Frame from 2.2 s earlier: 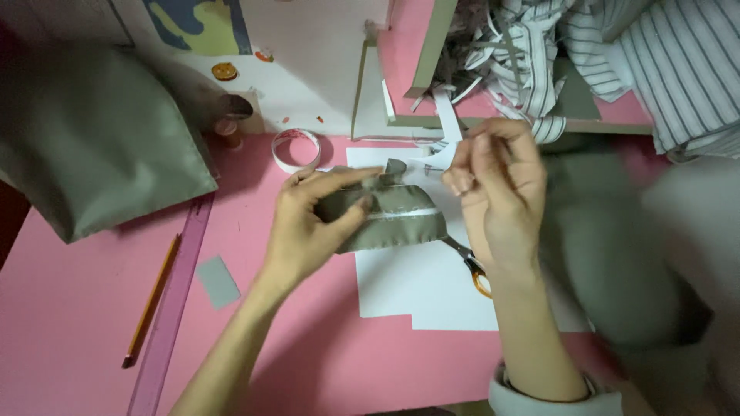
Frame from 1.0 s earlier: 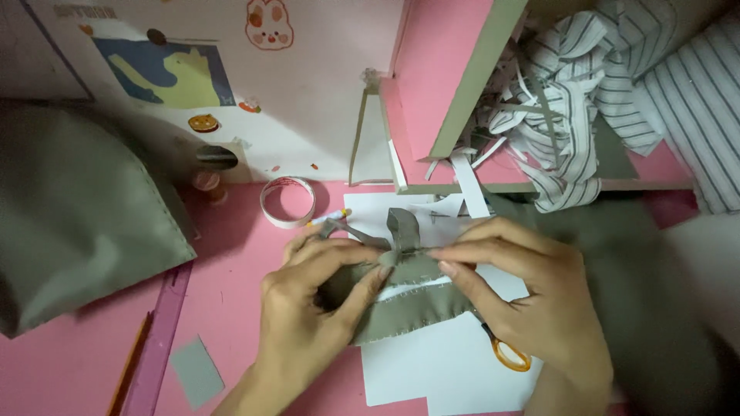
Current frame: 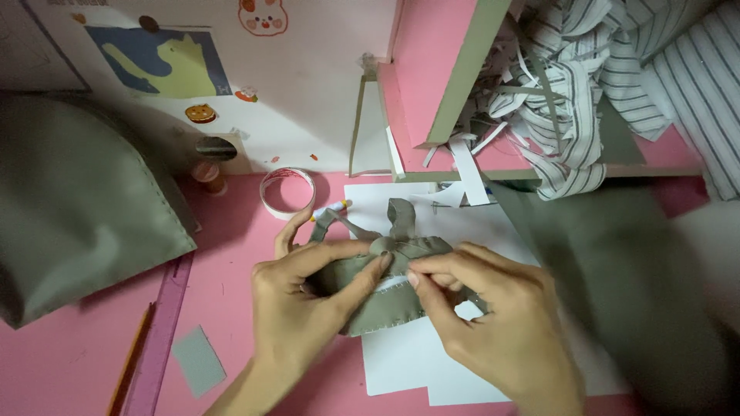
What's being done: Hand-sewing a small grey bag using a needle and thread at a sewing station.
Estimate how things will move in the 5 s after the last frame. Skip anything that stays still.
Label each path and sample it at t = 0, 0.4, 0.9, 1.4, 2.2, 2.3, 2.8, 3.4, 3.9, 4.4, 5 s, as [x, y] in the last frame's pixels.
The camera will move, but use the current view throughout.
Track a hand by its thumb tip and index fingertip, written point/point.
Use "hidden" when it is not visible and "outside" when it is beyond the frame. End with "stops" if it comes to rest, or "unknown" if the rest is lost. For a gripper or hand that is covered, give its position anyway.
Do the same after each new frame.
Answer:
small grey fabric bag: [384, 283] [383, 282] [388, 287] [386, 287] [388, 285] [390, 288] [386, 290] [396, 286] [395, 295] [401, 303] [391, 283]
sewing needle with thread: [401, 259] [401, 262] [402, 260] [401, 261] [405, 267] [408, 266] [400, 257] [413, 270] [398, 252] [407, 255] [414, 282]
left hand: [387, 262]/[376, 251] [386, 261]/[375, 251] [383, 270]/[388, 267] [382, 265]/[384, 266] [382, 262]/[386, 260] [382, 265]/[389, 267] [384, 263]/[388, 267] [380, 271]/[389, 263] [384, 278]/[386, 255] [380, 287]/[397, 270] [379, 260]/[377, 248]
right hand: [420, 272]/[414, 278] [420, 275]/[412, 278] [418, 277]/[416, 277] [416, 275]/[416, 266] [414, 272]/[422, 281] [417, 274]/[432, 290] [421, 268]/[413, 277] [442, 258]/[430, 277] [430, 221]/[404, 244] [438, 220]/[416, 245] [419, 290]/[420, 281]

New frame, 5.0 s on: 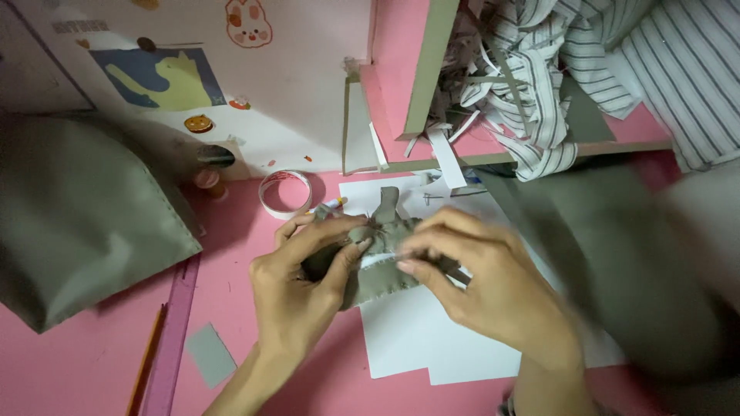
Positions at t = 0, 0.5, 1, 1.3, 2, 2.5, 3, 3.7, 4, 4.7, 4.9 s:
sewing needle with thread: [395, 257] [386, 246] [383, 247] [386, 244] [386, 239] [376, 241] [463, 197] [441, 220] [437, 233] [449, 212] [485, 212]
left hand: [364, 241]/[361, 230] [370, 244]/[367, 232] [361, 243]/[370, 237] [371, 253]/[372, 242] [350, 264]/[374, 254] [355, 257]/[367, 250] [363, 257]/[364, 247] [367, 251]/[363, 234] [368, 250]/[361, 237] [379, 256]/[371, 245] [376, 253]/[375, 252]
right hand: [400, 263]/[401, 255] [394, 254]/[404, 265] [389, 255]/[401, 274] [396, 251]/[398, 253] [383, 226]/[395, 235] [379, 237]/[388, 249] [486, 179]/[476, 176] [448, 221]/[451, 225] [443, 238]/[447, 243] [456, 206]/[454, 206] [491, 199]/[494, 202]

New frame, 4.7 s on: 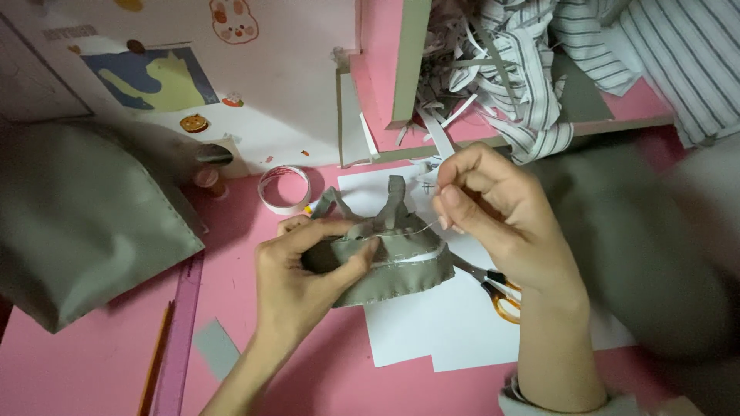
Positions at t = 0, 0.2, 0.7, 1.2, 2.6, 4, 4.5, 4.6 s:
small grey fabric bag: [377, 257] [377, 256] [371, 246] [370, 249] [376, 256] [328, 244] [333, 241] [334, 241]
sewing needle with thread: [439, 199] [476, 197] [451, 200] [457, 213] [392, 232] [345, 225] stops
left hand: [373, 246]/[365, 235] [370, 243]/[368, 242] [356, 235]/[358, 229] [356, 249]/[363, 238] [353, 247]/[367, 240] [333, 224]/[322, 210] stops
right hand: [445, 192]/[444, 192] [481, 184]/[485, 186] [460, 197]/[459, 182] [464, 211]/[470, 210] [409, 237]/[406, 240] [360, 231]/[358, 233] stops

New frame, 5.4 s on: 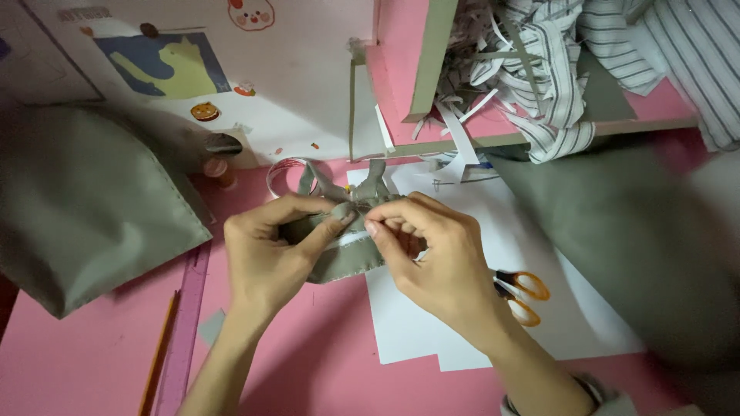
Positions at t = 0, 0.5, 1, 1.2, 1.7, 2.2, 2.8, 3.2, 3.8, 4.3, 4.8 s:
small grey fabric bag: [347, 237] [364, 244] [355, 236] [362, 248] [358, 250] [355, 251] [350, 247] [350, 244] [368, 253] [367, 246] [368, 258]
sewing needle with thread: [361, 217] [379, 218] [380, 233] [384, 227] [379, 228] [373, 228] [369, 227] [365, 227] [382, 220] [412, 227] [380, 224]
left hand: [350, 216]/[341, 208] [356, 227]/[362, 227] [340, 229]/[360, 232] [349, 229]/[366, 236] [356, 229]/[367, 216] [341, 241]/[360, 229] [346, 224]/[353, 216] [343, 221]/[353, 206] [350, 240]/[375, 242] [338, 238]/[364, 230] [346, 246]/[371, 250]
right hand: [376, 224]/[371, 230] [393, 228]/[384, 220] [389, 243]/[392, 242] [398, 237]/[401, 247] [385, 241]/[400, 257] [383, 237]/[388, 250] [372, 233]/[380, 238] [371, 235]/[370, 223] [396, 198]/[388, 207] [429, 217]/[422, 228] [386, 223]/[385, 226]

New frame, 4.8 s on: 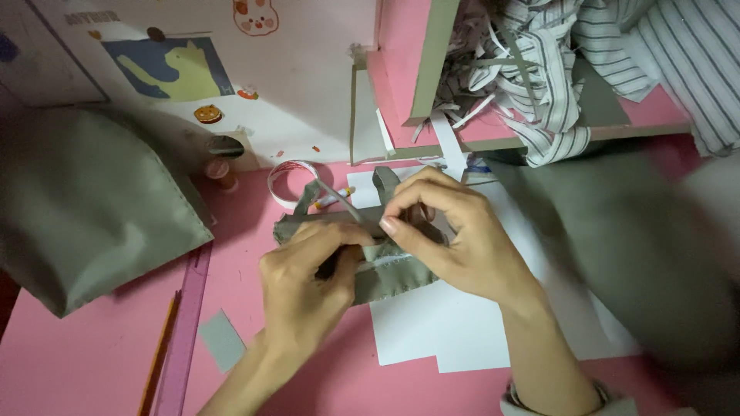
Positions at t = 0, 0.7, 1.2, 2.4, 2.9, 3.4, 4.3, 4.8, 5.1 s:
small grey fabric bag: [370, 257] [369, 256] [371, 254] [371, 244] [369, 244] [360, 231] [361, 235] [366, 237] [361, 244]
sewing needle with thread: [382, 223] [372, 233] [389, 207] [468, 173] [464, 157] [441, 206] [386, 211] stops
left hand: [348, 246]/[372, 248] [345, 249]/[342, 231] [360, 243]/[342, 233] [359, 232]/[330, 212] [356, 226]/[336, 202] [342, 218]/[314, 209] [352, 213]/[334, 196] [335, 226]/[360, 225] [346, 212]/[346, 204]
right hand: [387, 223]/[387, 225] [383, 229]/[382, 233] [396, 201]/[402, 213] [478, 160]/[472, 183] [481, 154]/[472, 172] [453, 192]/[457, 191] [395, 215]/[393, 216] [395, 209]/[393, 213] [400, 213]/[398, 212]

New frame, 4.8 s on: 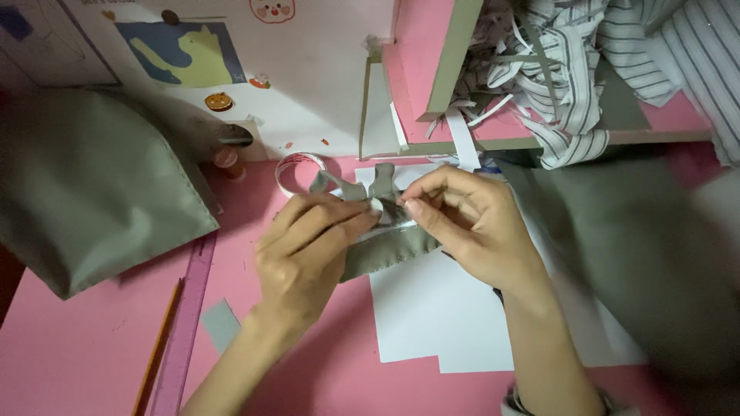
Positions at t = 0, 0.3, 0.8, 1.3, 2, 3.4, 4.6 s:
small grey fabric bag: [379, 231] [373, 238] [363, 238] [367, 242] [370, 245] [371, 243] [386, 257]
sewing needle with thread: [397, 202] [402, 203] [379, 214] [381, 215] [382, 220] [386, 216] [393, 224]
left hand: [349, 218]/[374, 218] [359, 204]/[359, 196] [358, 206]/[357, 199] [362, 206]/[361, 205] [366, 230]/[365, 205] [364, 215]/[366, 207] [372, 235]/[381, 221]
right hand: [408, 204]/[407, 208] [414, 208]/[411, 207] [393, 221]/[387, 217] [401, 222]/[391, 217] [401, 225]/[391, 219] [402, 224]/[392, 219] [433, 226]/[401, 225]

